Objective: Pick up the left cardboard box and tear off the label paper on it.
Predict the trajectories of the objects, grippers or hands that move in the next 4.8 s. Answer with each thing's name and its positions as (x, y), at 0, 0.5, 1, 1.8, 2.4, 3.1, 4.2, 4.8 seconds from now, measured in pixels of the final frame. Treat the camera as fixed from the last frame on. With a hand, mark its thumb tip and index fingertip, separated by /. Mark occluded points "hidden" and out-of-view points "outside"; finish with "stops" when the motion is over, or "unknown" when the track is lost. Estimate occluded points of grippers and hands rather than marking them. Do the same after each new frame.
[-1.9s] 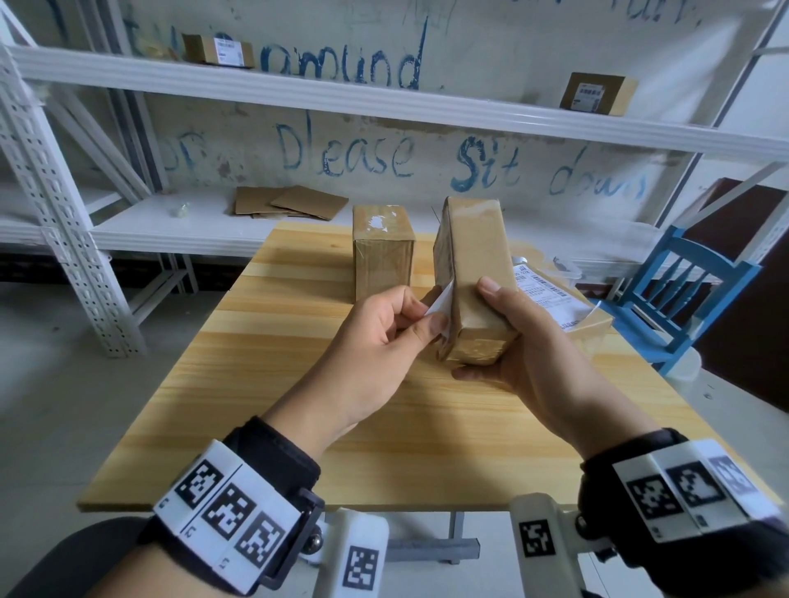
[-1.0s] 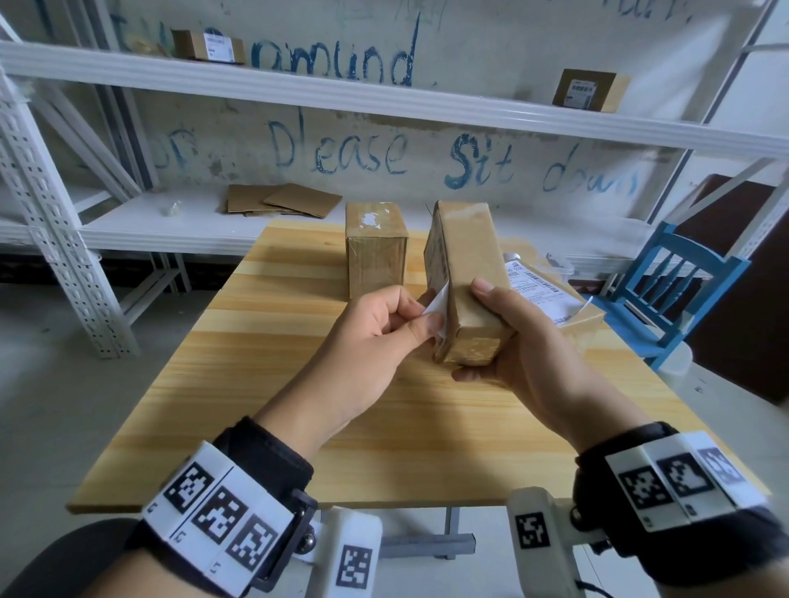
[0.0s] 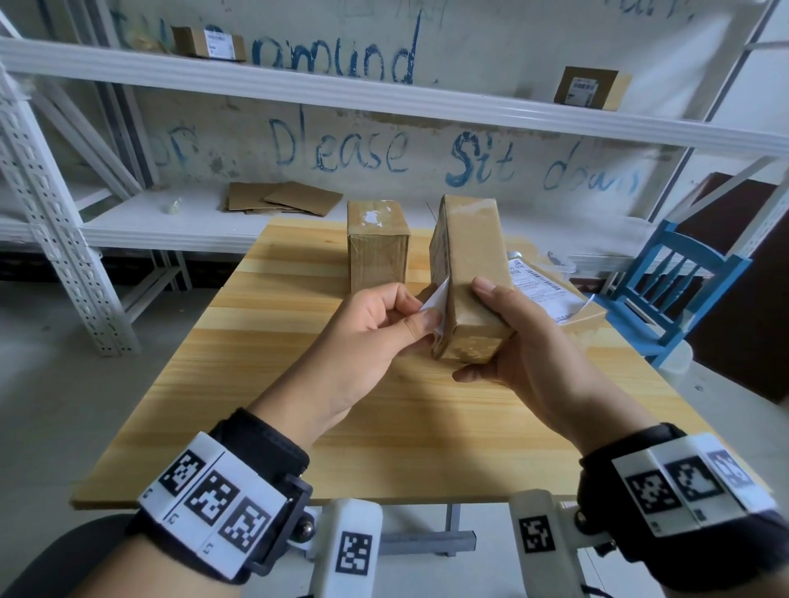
brown cardboard box: (470, 277) (465, 281) (463, 283) (471, 285) (466, 287) (462, 293) (459, 295) (457, 298)
white label paper: (438, 300) (436, 301) (437, 303) (447, 307) (444, 301) (439, 311) (430, 320) (430, 324)
left hand: (438, 315)/(426, 328) (431, 313)/(432, 322) (435, 316)/(442, 319) (447, 330)/(449, 319) (461, 330)/(440, 281) (440, 336)/(442, 280) (443, 332)/(432, 338) (438, 331)/(416, 354)
right hand: (477, 283)/(444, 291) (473, 282)/(440, 295) (474, 286)/(439, 299) (486, 285)/(443, 302) (480, 287)/(443, 300) (472, 294)/(441, 306) (463, 300)/(440, 300) (459, 303)/(437, 304)

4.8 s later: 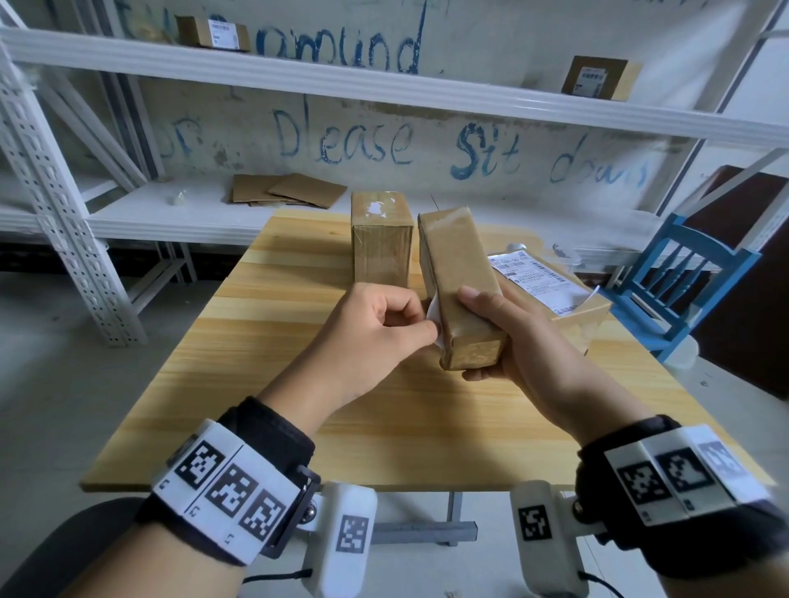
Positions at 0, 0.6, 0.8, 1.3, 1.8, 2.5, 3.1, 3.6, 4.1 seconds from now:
left hand: (442, 321)/(420, 343) (434, 331)/(411, 345) (439, 330)/(405, 341) (435, 317)/(435, 334) (441, 322)/(441, 338) (427, 337)/(412, 311) (427, 344)/(401, 301) (425, 342)/(394, 312) (424, 341)/(391, 315)
right hand: (463, 292)/(441, 293) (468, 293)/(444, 295) (469, 292)/(443, 296) (468, 288)/(447, 283) (469, 284)/(437, 286) (452, 299)/(437, 294) (455, 301)/(432, 292) (453, 299)/(433, 293) (451, 302)/(443, 277)

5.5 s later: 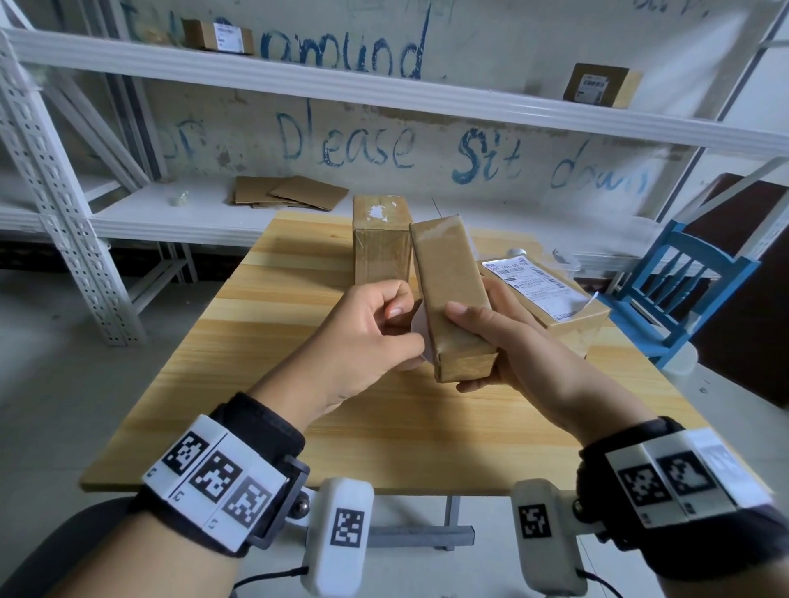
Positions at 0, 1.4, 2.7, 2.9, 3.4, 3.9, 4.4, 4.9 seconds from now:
brown cardboard box: (452, 297) (458, 304) (459, 304) (463, 299) (466, 277) (472, 272) (467, 272) (461, 278)
white label paper: (420, 324) (433, 330) (434, 329) (438, 323) (438, 314) (445, 304) (440, 308) (434, 312)
left hand: (414, 340)/(390, 316) (433, 346)/(422, 359) (436, 345)/(418, 359) (442, 337)/(420, 353) (438, 329)/(418, 342) (442, 320)/(450, 306) (437, 326)/(436, 319) (437, 328)/(438, 323)
right hand: (452, 310)/(447, 281) (463, 304)/(438, 300) (467, 306)/(438, 302) (474, 301)/(440, 301) (478, 302)/(448, 286) (486, 290)/(446, 285) (481, 295)/(443, 288) (474, 300)/(440, 289)

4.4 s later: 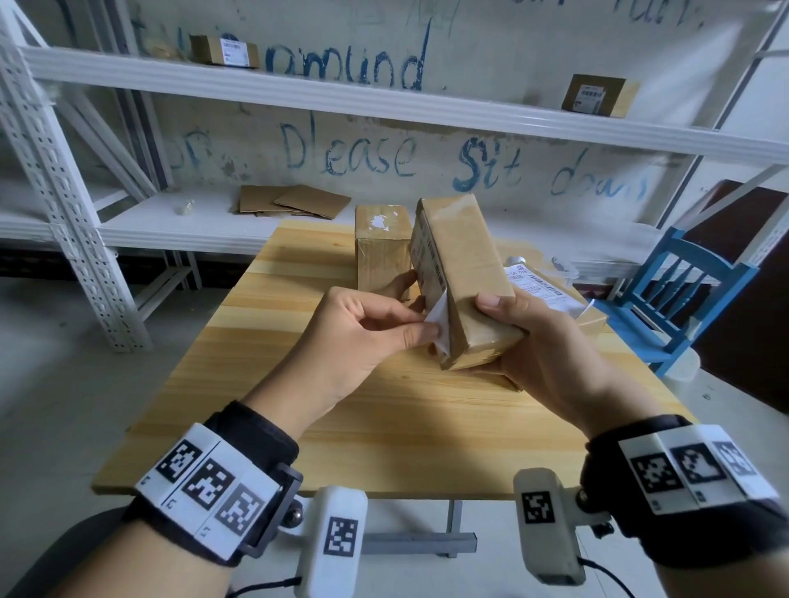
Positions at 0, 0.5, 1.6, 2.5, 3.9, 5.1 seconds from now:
brown cardboard box: (465, 281) (459, 286) (459, 296) (470, 300) (468, 303) (465, 307)
white label paper: (439, 316) (433, 320) (432, 327) (444, 331) stops
left hand: (436, 333)/(435, 326) (436, 335)/(437, 331) (432, 345)/(447, 310) (443, 349)/(435, 349) (449, 349)/(435, 352) (437, 351)/(427, 352)
right hand: (478, 303)/(442, 296) (472, 308)/(439, 298) (471, 309)/(431, 303) (488, 309)/(440, 311) (482, 316)/(443, 318) (484, 318)/(441, 320)

